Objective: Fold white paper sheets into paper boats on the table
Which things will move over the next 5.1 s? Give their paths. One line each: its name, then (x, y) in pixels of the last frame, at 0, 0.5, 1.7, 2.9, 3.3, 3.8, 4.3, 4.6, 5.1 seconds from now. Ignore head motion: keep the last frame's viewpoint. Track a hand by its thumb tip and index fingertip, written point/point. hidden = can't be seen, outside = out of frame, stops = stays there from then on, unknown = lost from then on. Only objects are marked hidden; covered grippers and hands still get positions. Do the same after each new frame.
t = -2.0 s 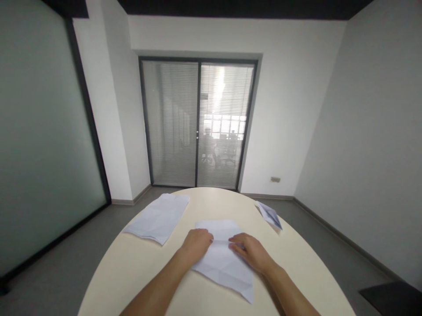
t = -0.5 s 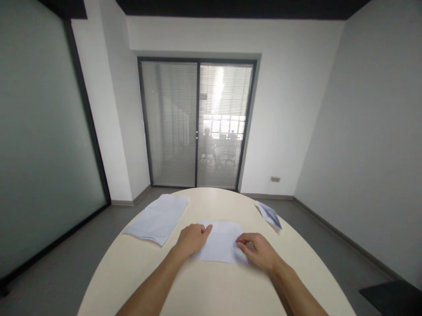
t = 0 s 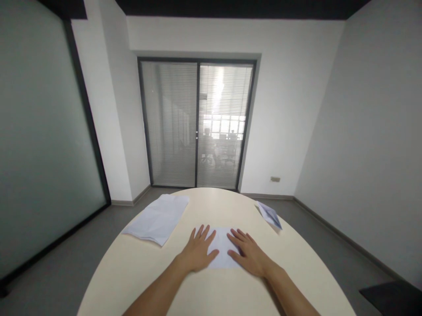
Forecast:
white paper sheet: (222, 247) (224, 253) (227, 265) (226, 257) (226, 251) (222, 245) stops
left hand: (217, 251)/(215, 232) (221, 255)/(220, 235) (212, 241)/(211, 241) (226, 260)/(227, 238) (225, 264)/(231, 245) (225, 262)/(225, 241) (224, 257)/(220, 236) (221, 252)/(218, 234) (219, 251)/(214, 232)
right hand: (230, 252)/(228, 235) (227, 257)/(225, 234) (227, 270)/(225, 237) (236, 233)/(232, 235) (239, 231)/(234, 230) (229, 237)/(225, 224) (227, 245)/(229, 231) stops

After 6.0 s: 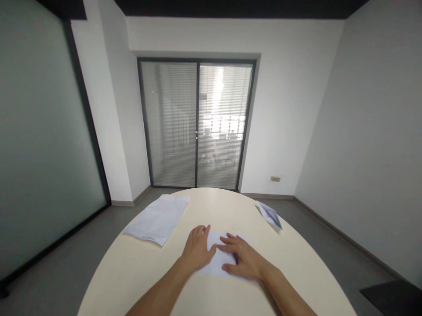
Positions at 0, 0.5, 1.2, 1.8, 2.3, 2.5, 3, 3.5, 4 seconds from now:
white paper sheet: (222, 253) (223, 259) (224, 261) (224, 260) (223, 252) (224, 249) (224, 247) (221, 240) (221, 241)
left hand: (214, 244)/(210, 227) (210, 240)/(208, 239) (210, 237)/(207, 236) (207, 235)/(203, 237) (206, 232)/(208, 227) (221, 250)/(222, 235) (216, 246)/(214, 232) (218, 250)/(219, 234) (223, 257)/(221, 237)
right hand: (225, 273)/(218, 246) (226, 275)/(218, 252) (225, 275)/(218, 252) (227, 273)/(221, 250) (225, 257)/(221, 241) (225, 253)/(221, 236) (229, 244)/(232, 231) (224, 253)/(224, 234) (229, 247)/(228, 232)

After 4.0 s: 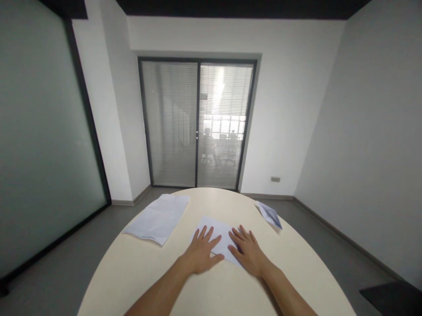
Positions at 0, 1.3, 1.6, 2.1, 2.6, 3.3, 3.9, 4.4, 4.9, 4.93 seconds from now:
white paper sheet: (222, 241) (219, 234) (218, 232) (218, 231) (217, 229) (228, 241) (224, 246) (218, 236) stops
left hand: (224, 257)/(221, 236) (218, 248)/(221, 241) (215, 243)/(220, 242) (217, 248)/(220, 248) (214, 239)/(218, 239) (204, 222)/(202, 221) (211, 240)/(213, 235) (222, 246)/(220, 240) (222, 262)/(223, 245) (221, 260)/(223, 245)
right hand: (229, 247)/(229, 232) (235, 242)/(232, 247) (234, 241)/(233, 243) (236, 238)/(232, 232) (236, 240)/(234, 242) (246, 224)/(247, 219) (230, 246)/(227, 235) (229, 247)/(224, 237) (234, 244)/(229, 238) (233, 244)/(228, 239)

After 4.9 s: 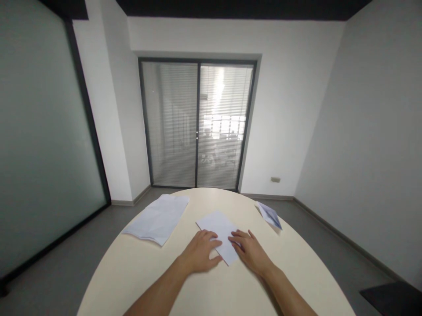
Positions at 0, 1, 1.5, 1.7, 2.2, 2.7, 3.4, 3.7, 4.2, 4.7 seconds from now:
left hand: (221, 260)/(222, 245) (215, 243)/(217, 245) (213, 243)/(219, 242) (216, 246)/(220, 248) (220, 259)/(228, 251) (219, 262)/(228, 253) (221, 260)/(227, 247) (219, 257)/(226, 247) (220, 257)/(228, 250) (220, 258)/(228, 251)
right hand: (233, 244)/(227, 239) (234, 241)/(229, 235) (237, 240)/(230, 230) (236, 242)/(226, 236) (230, 243)/(231, 231) (230, 244)/(235, 229) (229, 241)/(229, 229) (230, 241)/(230, 229) (228, 245)/(225, 233) unknown

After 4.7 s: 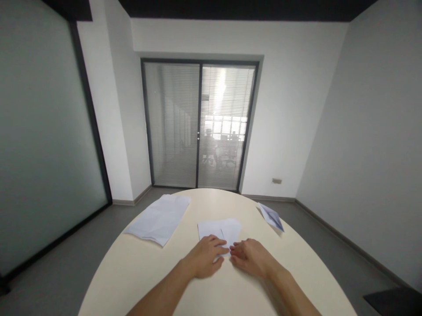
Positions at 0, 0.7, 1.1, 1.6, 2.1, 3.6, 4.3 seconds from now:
left hand: (223, 261)/(231, 254) (222, 264)/(232, 257) (222, 261)/(230, 257) (220, 266)/(229, 251) (217, 244)/(221, 236) (218, 251)/(223, 243) (219, 248)/(212, 231)

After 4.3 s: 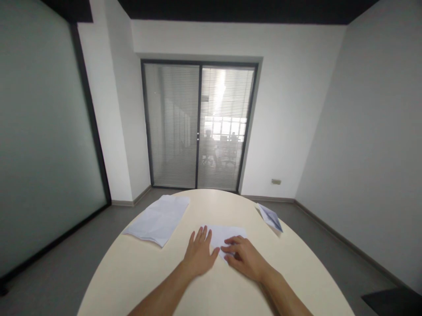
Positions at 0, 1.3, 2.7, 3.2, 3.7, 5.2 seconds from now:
white paper sheet: (221, 240) (220, 242) (223, 251) stops
left hand: (217, 247)/(211, 231) (215, 245)/(214, 236) (215, 247)/(218, 236) (215, 247)/(215, 233) (215, 247)/(216, 230) (219, 247)/(221, 247)
right hand: (227, 257)/(221, 252) (224, 254)/(225, 233) (229, 257)/(226, 242) (229, 254)/(228, 238) (231, 249)/(228, 236) (230, 253)/(223, 245)

